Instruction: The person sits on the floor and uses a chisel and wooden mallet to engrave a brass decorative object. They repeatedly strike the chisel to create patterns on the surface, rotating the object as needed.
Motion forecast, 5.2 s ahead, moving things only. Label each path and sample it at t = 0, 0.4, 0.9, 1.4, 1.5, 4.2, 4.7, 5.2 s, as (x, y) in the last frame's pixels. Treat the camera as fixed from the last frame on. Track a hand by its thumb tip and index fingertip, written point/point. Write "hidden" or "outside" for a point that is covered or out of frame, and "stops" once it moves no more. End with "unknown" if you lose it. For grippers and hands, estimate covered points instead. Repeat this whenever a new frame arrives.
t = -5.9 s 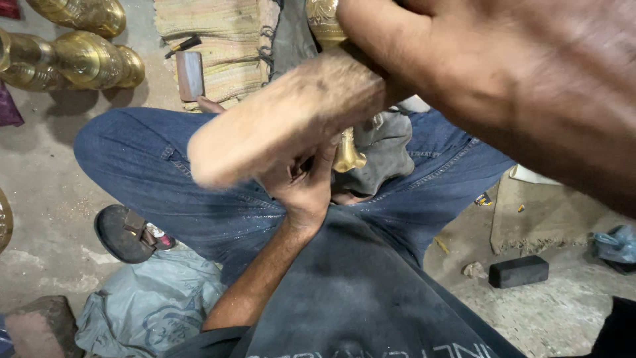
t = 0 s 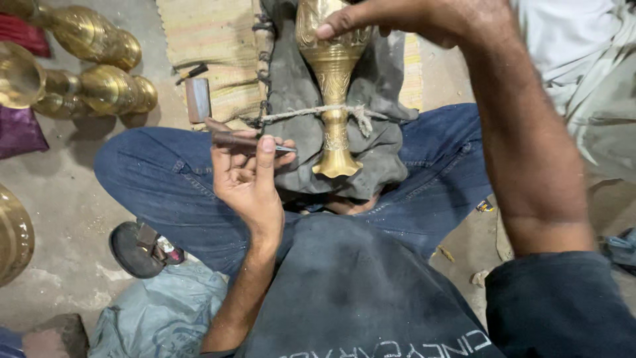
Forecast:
metal chisel: (250, 144) (257, 123) (275, 116) (293, 110) hidden hidden (285, 180) (283, 137)
engraved brass vase: (334, 66) (320, 60) (314, 65) (314, 59) (316, 56) (325, 56) stops
left hand: (267, 140)/(251, 132) (273, 125)/(261, 110) (301, 113)/(295, 95) (294, 121)/(290, 108) (293, 129)/(289, 112) unknown
right hand: (341, 29)/(381, 26) (324, 33)/outside (310, 47)/outside (282, 43)/outside (292, 33)/outside (471, 210)/(551, 163) (370, 56)/outside (322, 48)/outside

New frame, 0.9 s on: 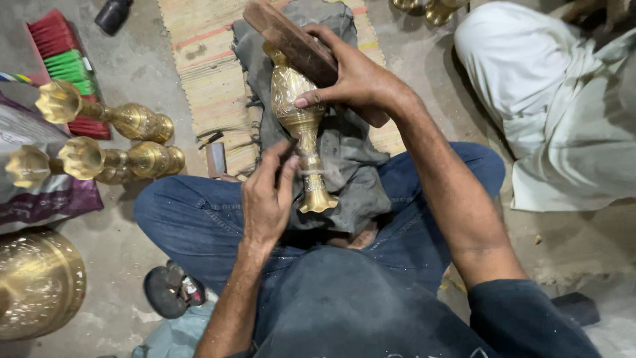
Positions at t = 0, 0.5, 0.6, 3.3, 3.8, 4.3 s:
wooden block mallet: (313, 60) (290, 57) (301, 53) hidden (370, 65) (325, 61)
metal chisel: (276, 167) (292, 160) hidden hidden (276, 218) (281, 183)
left hand: (296, 163)/(292, 148) (293, 169)/(290, 159) (291, 176)/(287, 162) unknown
right hand: (302, 109)/(302, 32) (279, 109)/(293, 21) (285, 101)/(293, 17) (451, 236)/(519, 186) (342, 113)/(369, 31) (309, 110)/(323, 15)

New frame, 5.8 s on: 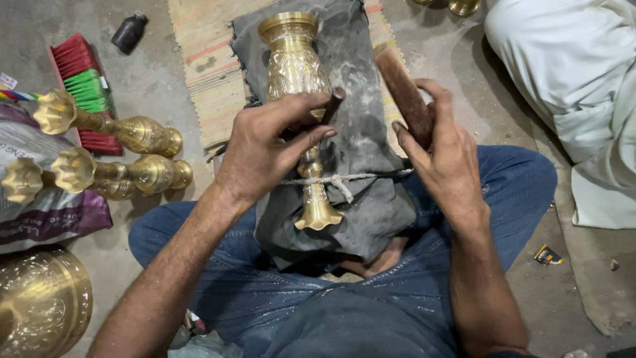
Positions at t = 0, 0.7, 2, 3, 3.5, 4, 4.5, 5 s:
wooden block mallet: (412, 107) (414, 101) (436, 94) (421, 110) (423, 102) (441, 91) (463, 76) (423, 99)
left hand: (329, 137)/(330, 100) (340, 136)/(338, 97) (341, 137)/(341, 104) (342, 139)/(342, 104) (342, 130)/(342, 100) (341, 137)/(341, 104) stops
right hand: (395, 137)/(422, 84) (417, 131)/(430, 91) (425, 126)/(444, 101) (435, 129)/(455, 108) (450, 129)/(459, 100) (435, 121)/(462, 96) (436, 110)/(470, 93) (447, 119)/(456, 99)

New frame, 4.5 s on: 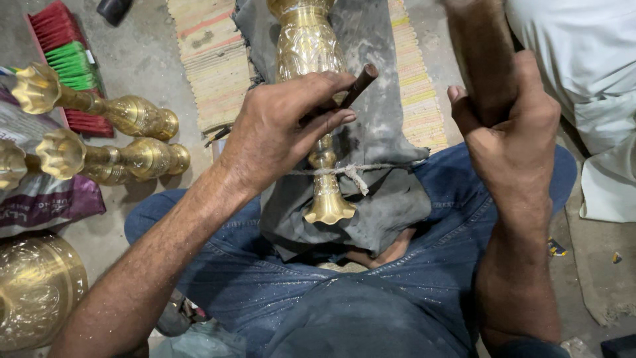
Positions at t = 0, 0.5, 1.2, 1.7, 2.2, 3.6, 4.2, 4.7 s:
wooden block mallet: (484, 60) (440, 83) (473, 54) (508, 44) (436, 70) (463, 47) (489, 37) (487, 25)
metal chisel: (349, 98) (346, 100) (346, 98) (347, 97) (346, 95) (338, 94) (337, 95) (335, 88)
left hand: (351, 122)/(351, 80) (348, 123)/(347, 86) (347, 123)/(346, 84) (346, 124)/(349, 80) (345, 119)/(342, 80) (340, 118)/(335, 81) stops
right hand: (452, 96)/(491, 78) (464, 106)/(476, 85) (444, 109)/(466, 82) (453, 85)/(484, 65) (455, 106)/(479, 80) (462, 95)/(474, 64) (477, 70)/(501, 20) (457, 62)/(476, 36)

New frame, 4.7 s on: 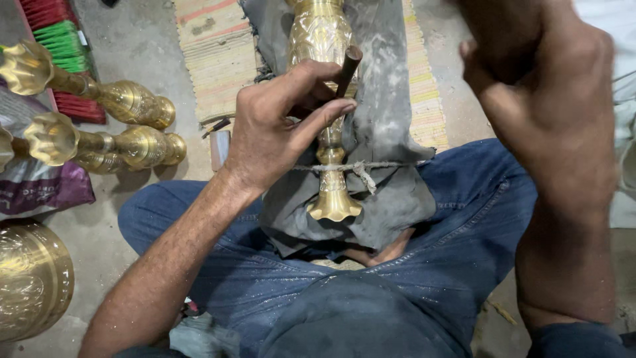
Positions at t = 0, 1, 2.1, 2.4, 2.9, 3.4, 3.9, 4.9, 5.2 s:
wooden block mallet: (500, 28) (499, 24) (396, 18) (387, 13) outside (380, 3) (384, 19) (384, 33) (374, 20)
metal chisel: (342, 84) (339, 81) (321, 90) (325, 92) (322, 91) (319, 97) stops
left hand: (344, 112)/(338, 76) (343, 109)/(335, 73) (332, 108)/(316, 79) (337, 110)/(319, 77) (334, 110)/(318, 76) (334, 113)/(319, 80) (327, 113)/(312, 82) stops
right hand: (467, 63)/(487, 38) (462, 56)/(488, 34) (451, 39)/outside (459, 30)/outside (457, 32)/(464, 5) (437, 38)/(452, 9) (443, 33)/(455, 3) (440, 31)/(450, 6) (437, 32)/(446, 8)

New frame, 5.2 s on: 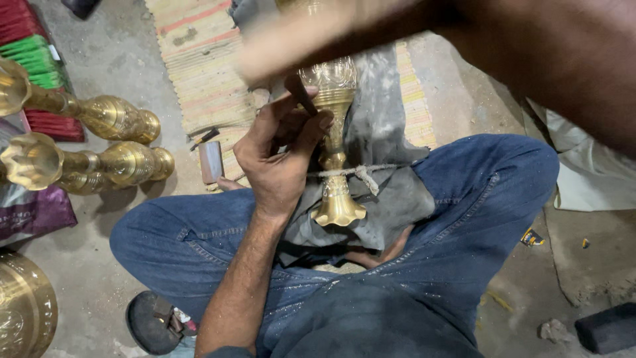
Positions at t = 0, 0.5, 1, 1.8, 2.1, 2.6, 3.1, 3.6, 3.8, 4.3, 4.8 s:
wooden block mallet: (363, 25) (384, 9) (368, 13) (343, 19) (357, 42) (328, 23) (324, 18) (347, 20) (342, 26) (404, 10) (359, 73)
metal chisel: (308, 104) (309, 104) (306, 105) (305, 107) (306, 109) (300, 109) (226, 99) (290, 101) (319, 102) (301, 97) hidden
left hand: (322, 119)/(304, 91) (322, 120)/(303, 89) (321, 121)/(304, 91) (319, 122)/(302, 90) (320, 121)/(300, 94) (316, 124)/(300, 97) (244, 102)/(226, 89) (309, 110)/(288, 82) (335, 109)/(318, 83) (322, 109)/(305, 94) (308, 122)/(299, 110)

